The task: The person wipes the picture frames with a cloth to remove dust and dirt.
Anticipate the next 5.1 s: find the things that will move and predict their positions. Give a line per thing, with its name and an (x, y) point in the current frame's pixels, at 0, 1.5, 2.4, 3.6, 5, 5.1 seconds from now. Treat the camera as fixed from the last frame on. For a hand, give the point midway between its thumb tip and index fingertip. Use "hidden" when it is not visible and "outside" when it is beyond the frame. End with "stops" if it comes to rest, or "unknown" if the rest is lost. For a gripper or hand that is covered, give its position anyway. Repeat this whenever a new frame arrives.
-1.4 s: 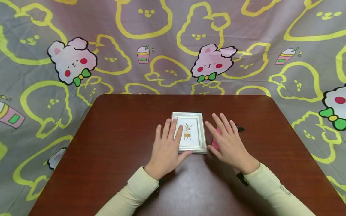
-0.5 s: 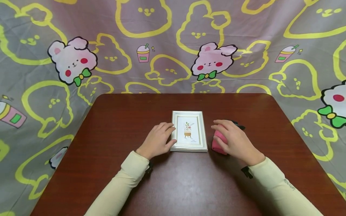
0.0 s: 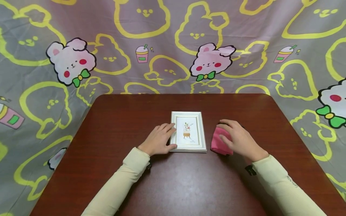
pink cloth with black trim: (223, 139) (223, 139) (225, 136) (196, 124) stops
right hand: (218, 132) (219, 134) (222, 132) (194, 128) (195, 125) (195, 123)

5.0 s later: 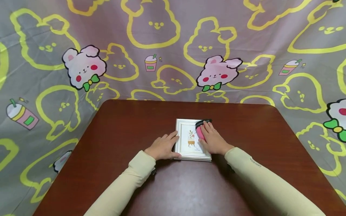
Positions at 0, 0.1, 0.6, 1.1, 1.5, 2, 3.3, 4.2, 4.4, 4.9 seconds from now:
pink cloth with black trim: (204, 131) (203, 130) (203, 125) (204, 128) (205, 138) (206, 146) hidden (207, 144) (207, 147) (206, 135)
right hand: (200, 133) (200, 131) (201, 124) (200, 129) (201, 140) (202, 150) unknown

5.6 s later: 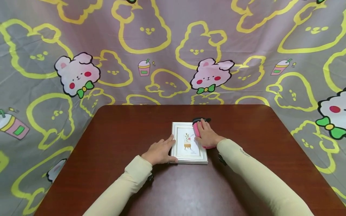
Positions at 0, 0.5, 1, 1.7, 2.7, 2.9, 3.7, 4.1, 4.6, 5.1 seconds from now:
pink cloth with black trim: (201, 130) (202, 136) (203, 148) (201, 135) (201, 133) (202, 136) (203, 142) (201, 134) (200, 127) (202, 137)
right hand: (196, 130) (197, 139) (198, 152) (197, 136) (198, 134) (199, 137) (199, 145) (197, 135) (196, 128) (198, 138)

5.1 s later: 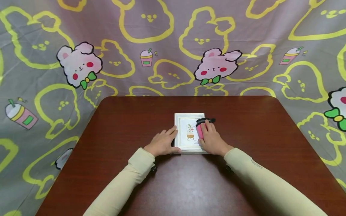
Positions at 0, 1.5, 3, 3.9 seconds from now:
pink cloth with black trim: (204, 130) (203, 120) (203, 122) (205, 133)
right hand: (201, 131) (198, 118) (199, 122) (201, 134)

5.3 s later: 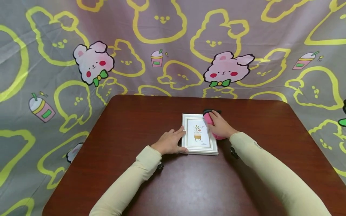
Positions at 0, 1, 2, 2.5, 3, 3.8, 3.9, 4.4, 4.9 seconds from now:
pink cloth with black trim: (212, 122) (213, 121) (213, 118) (200, 116) (189, 117) (208, 117) (210, 117) (209, 117) (197, 116)
right hand: (209, 118) (208, 116) (209, 113) (194, 117) (184, 117) (206, 117) (207, 117) (205, 116) (192, 115)

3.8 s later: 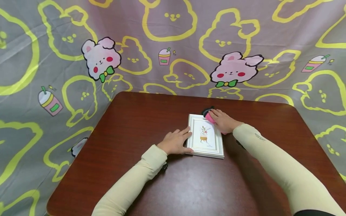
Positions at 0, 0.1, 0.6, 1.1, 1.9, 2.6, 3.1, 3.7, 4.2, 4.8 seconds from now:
pink cloth with black trim: (214, 118) (215, 118) (214, 118) (203, 116) (203, 116) (214, 117) (204, 116) (196, 115) (208, 117) (216, 118)
right hand: (211, 117) (212, 118) (210, 116) (198, 115) (198, 115) (211, 115) (199, 115) (190, 115) (202, 116) (211, 116)

